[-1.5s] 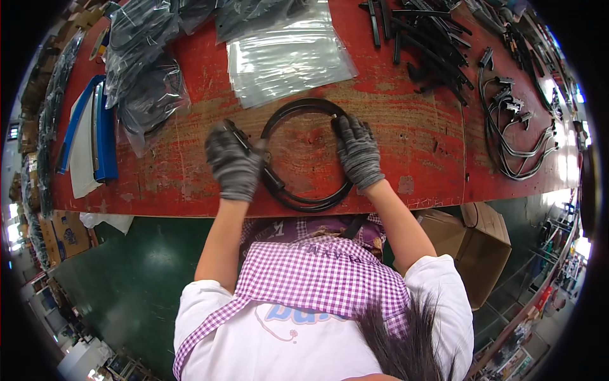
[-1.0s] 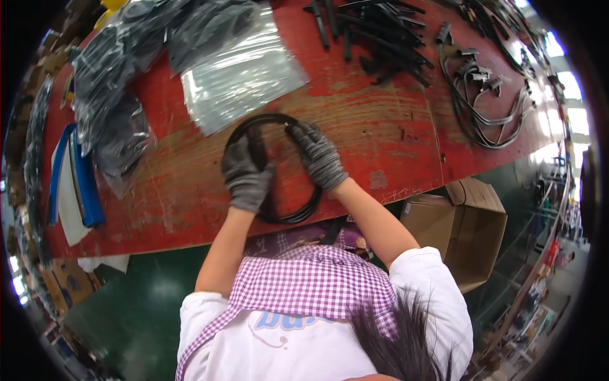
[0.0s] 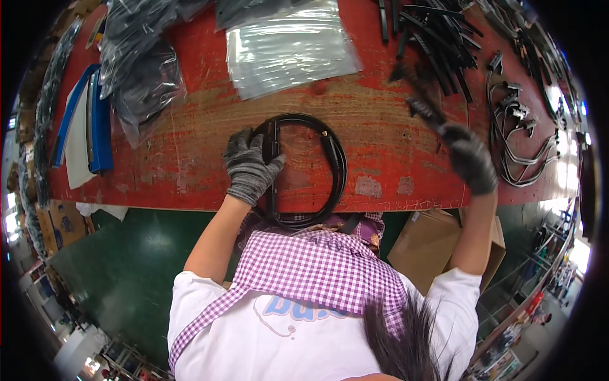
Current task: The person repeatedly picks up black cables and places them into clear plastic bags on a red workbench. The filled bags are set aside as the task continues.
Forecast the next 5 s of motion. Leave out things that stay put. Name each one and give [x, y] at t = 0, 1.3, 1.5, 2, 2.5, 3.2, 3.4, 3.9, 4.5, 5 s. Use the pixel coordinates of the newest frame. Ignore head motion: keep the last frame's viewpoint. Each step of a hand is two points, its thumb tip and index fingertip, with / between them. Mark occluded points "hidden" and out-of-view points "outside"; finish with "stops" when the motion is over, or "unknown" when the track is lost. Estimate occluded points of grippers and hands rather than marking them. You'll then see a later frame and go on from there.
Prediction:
black brush hammer: [428, 114] [307, 174] [234, 104] [296, 174] stops
black brush hammer: [422, 93] [346, 143] [304, 160] [385, 89] [407, 77] stops
left hand: [281, 159]/[257, 135] [284, 158]/[291, 153] [228, 130]/[227, 118] [285, 124]/[270, 101] [282, 143]/[269, 123] [251, 135]/[248, 126] [224, 145]/[226, 141] [268, 51]/[275, 61] [250, 70]/[247, 67] [249, 97]/[255, 77]
right hand: [449, 145]/[444, 132] [343, 188]/[342, 173] [310, 203]/[308, 182] [381, 122]/[380, 121] [323, 156]/[331, 130] [288, 54]/[293, 46] [283, 43]/[291, 41] [275, 54]/[289, 54] [286, 77]/[288, 66] [342, 106]/[333, 83]

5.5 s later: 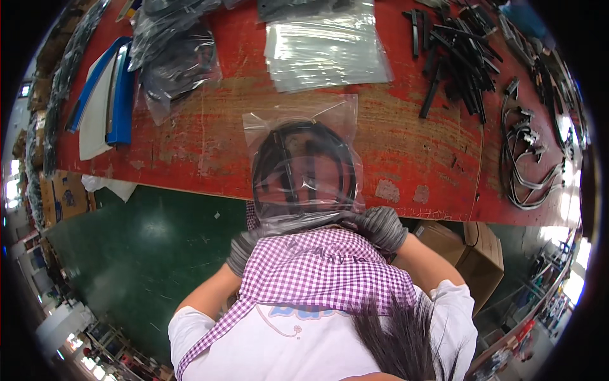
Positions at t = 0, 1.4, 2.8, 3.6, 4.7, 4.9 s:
black cable with electrode holder: [304, 173] hidden outside outside hidden hidden
black cable with electrode holder: hidden [512, 144] [397, 125] [391, 172] [313, 88] [259, 43]
clear plastic bag: [304, 162] hidden outside outside hidden hidden
left hand: [271, 233]/[281, 228] [313, 163]/[316, 159] [331, 79]/[337, 43] outside [248, 107]/[244, 106] [136, 98]/[144, 107]
right hand: [357, 226]/[342, 214] [485, 119]/[484, 120] [483, 205]/[487, 188] [402, 147]/[390, 123] [395, 93]/[389, 83] [431, 126]/[430, 121]

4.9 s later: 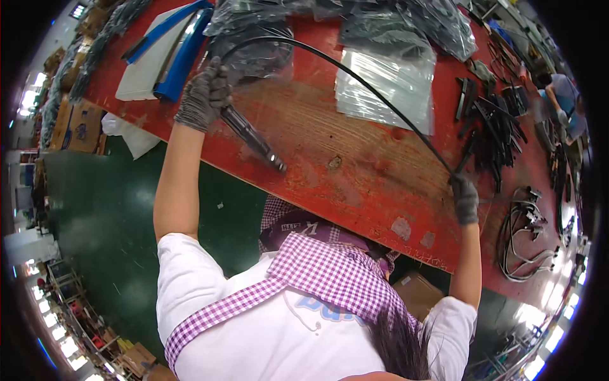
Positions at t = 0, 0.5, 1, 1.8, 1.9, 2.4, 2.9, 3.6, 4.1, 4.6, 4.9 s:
black cable with electrode holder: [333, 62] [366, 147] [288, 96] [374, 149] [374, 137] [356, 171] [355, 171] [352, 181] [352, 184] [349, 188] [349, 188]
black brush hammer: [466, 150] [466, 150] [466, 150] [466, 150] [466, 150] [466, 150] [466, 150] [468, 154] [362, 177] [356, 188] [356, 188]
left hand: [218, 61]/[224, 72] [373, 128]/[373, 127] [234, 34]/[232, 72] [406, 114]/[376, 141] [404, 99]/[379, 121] [369, 230]/[354, 215] [321, 151]/[300, 120] [345, 169]/[340, 133] [340, 173]/[337, 136] [312, 170]/[310, 152] [334, 140]/[334, 132]
right hand: [452, 183]/[452, 178] [370, 149]/[390, 135] [454, 201]/[461, 201] [430, 134]/[447, 127] [438, 125]/[445, 129] [401, 171]/[404, 167] [387, 174]/[396, 154] [456, 162]/[469, 163] [355, 197]/[369, 177] [375, 88]/[381, 87] [385, 78]/[386, 81]

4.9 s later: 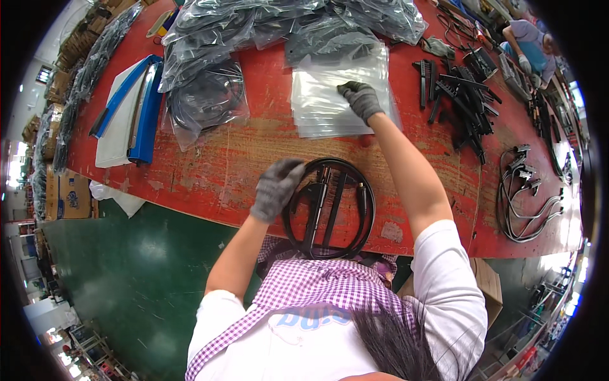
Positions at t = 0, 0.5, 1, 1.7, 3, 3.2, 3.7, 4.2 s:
black cable with electrode holder: hidden hidden hidden hidden [521, 171] [521, 171] [526, 174] [581, 191]
clear plastic bag: [341, 95] [341, 108] [343, 116] [326, 201] hidden hidden hidden hidden
left hand: [300, 168]/[299, 160] [299, 134]/[290, 124] [305, 132]/[310, 123] [278, 250]/[285, 236] outside/[412, 380] [360, 365]/[366, 355] [396, 290]/[400, 276] [422, 212]/[417, 204]
right hand: [338, 89]/[341, 90] [344, 109]/[350, 109] [367, 141]/[370, 126] [361, 257]/[348, 242] [450, 142]/[450, 139] [490, 162]/[493, 161] [500, 160]/[493, 163] [552, 169]/[546, 165]

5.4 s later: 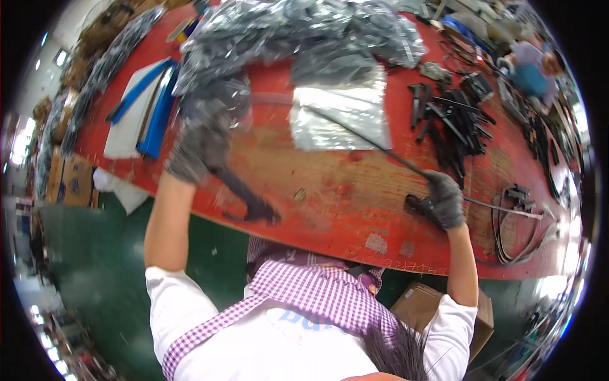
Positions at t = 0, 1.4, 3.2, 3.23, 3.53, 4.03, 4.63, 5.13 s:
black cable with electrode holder: [319, 116] [317, 164] [316, 210] [317, 210] [318, 210] stops
black brush hammer: hidden hidden [434, 114] [431, 117] [328, 217] [318, 219] stops
left hand: [219, 120]/[222, 121] [296, 101]/[297, 132] [301, 213]/[292, 179] [301, 213]/[291, 180] [302, 213]/[293, 180] [306, 220]/[299, 185] [328, 124]/[330, 130] [317, 132]/[313, 116]
right hand: [424, 194]/[428, 181] [343, 126]/[351, 131] [441, 129]/[438, 135] [443, 136]/[442, 144] [328, 251]/[339, 254] [338, 121]/[343, 115] [336, 122]/[342, 123] [345, 117]/[351, 119]

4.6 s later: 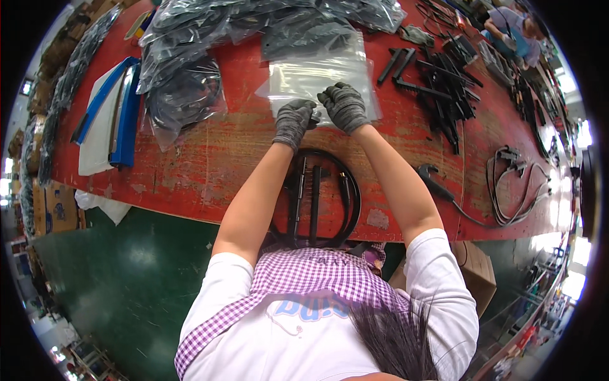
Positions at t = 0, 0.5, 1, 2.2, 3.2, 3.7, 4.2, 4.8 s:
black cable with electrode holder: [315, 198] [315, 198] [315, 198] [301, 228] hidden hidden hidden hidden
black cable with electrode holder: [466, 215] [466, 215] [466, 215] hidden [463, 217] [456, 182] [380, 139] [272, 100]
black brush hammer: [315, 203] [315, 203] [315, 203] [308, 229] hidden hidden hidden hidden
clear plastic bag: [319, 93] [327, 101] [328, 100] [302, 232] hidden hidden hidden hidden
left hand: [313, 99]/[316, 106] [304, 110]/[298, 93] [284, 113]/[289, 105] [177, 180]/[186, 166] [296, 137]/[301, 131] [390, 201]/[398, 197] [176, 92]/[192, 96] [126, 109]/[132, 118]
right hand: [322, 96]/[327, 96] [332, 90]/[337, 92] [349, 126]/[349, 116] [411, 160]/[391, 137] [435, 193]/[439, 181] [343, 229]/[348, 214] [406, 208]/[413, 207] [439, 185]/[442, 188]

